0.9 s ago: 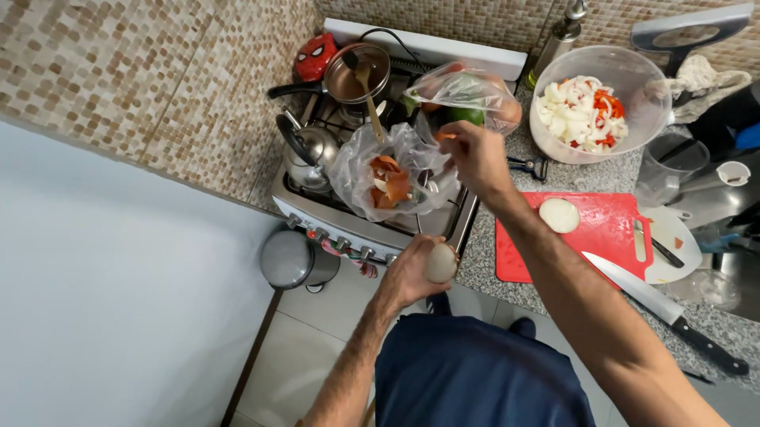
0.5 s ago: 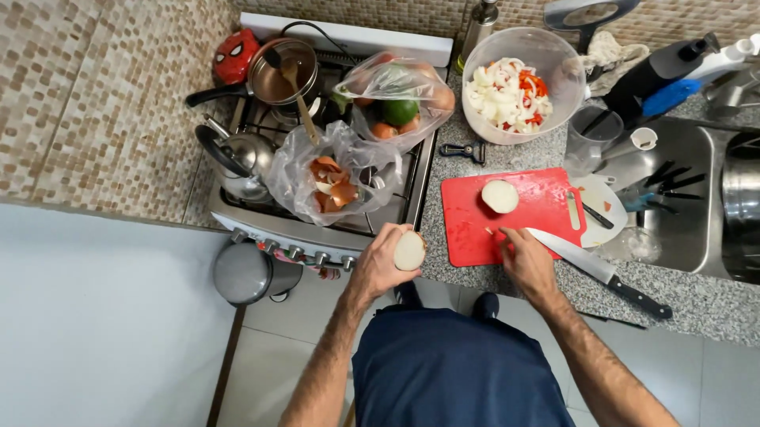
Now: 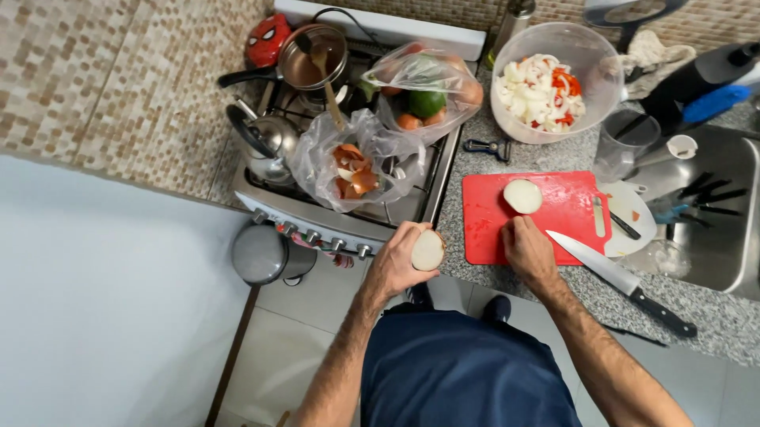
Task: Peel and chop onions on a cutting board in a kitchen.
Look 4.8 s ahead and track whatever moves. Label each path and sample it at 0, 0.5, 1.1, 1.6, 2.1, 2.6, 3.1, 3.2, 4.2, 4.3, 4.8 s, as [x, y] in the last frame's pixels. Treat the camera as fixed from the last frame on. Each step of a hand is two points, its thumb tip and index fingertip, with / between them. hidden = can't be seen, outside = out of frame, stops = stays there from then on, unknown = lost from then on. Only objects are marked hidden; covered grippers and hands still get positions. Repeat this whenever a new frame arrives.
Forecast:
onion half: [427, 250] [426, 247] [558, 228] [613, 229] [628, 225] [637, 224] [637, 229] [641, 228] [646, 206] [647, 207] [641, 213]
left hand: [436, 277]/[429, 235] [440, 273]/[428, 226] [571, 270]/[565, 195] [618, 231]/[604, 200] [628, 225]/[608, 197] [637, 216]/[628, 196] [626, 213]/[634, 195] [631, 205]/[643, 199] [614, 186]/[641, 197] [621, 186]/[650, 195] [611, 195]/[635, 196]
right hand: [504, 231]/[512, 232] [414, 144]/[394, 129] [577, 250]/[581, 236] [631, 253]/[642, 247] [673, 242]/[666, 242] [709, 234]/[683, 232] [705, 230]/[691, 231] [709, 225]/[689, 229] [649, 239]/[696, 225] [648, 238]/[691, 226] [674, 237]/[679, 240]

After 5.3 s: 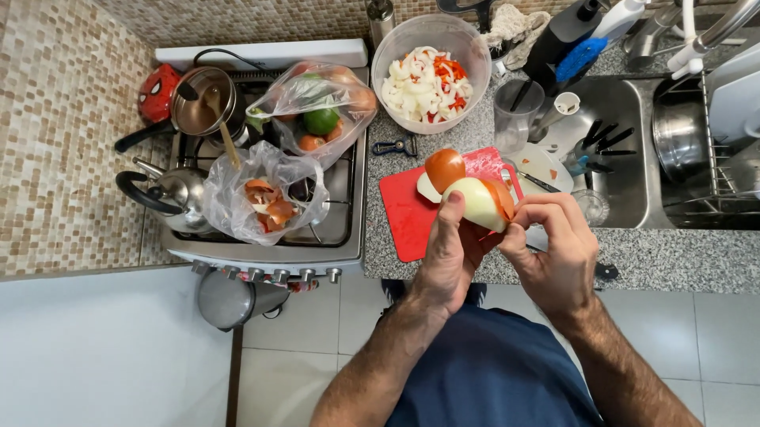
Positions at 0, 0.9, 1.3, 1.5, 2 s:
onion half: [477, 203] [451, 205] [442, 205] [435, 210] [440, 214]
large orange-brown onion peel: hidden [484, 195] [490, 182] [498, 174] [470, 183]
left hand: [454, 194]/[476, 183] [492, 218]/[445, 170] [469, 229]/[440, 168] [442, 243]/[443, 179] [472, 238]/[448, 181]
right hand: [514, 213]/[517, 225] [506, 199]/[502, 209] [525, 173]/[512, 175] [534, 158]/[509, 151] [446, 190]/[466, 173]

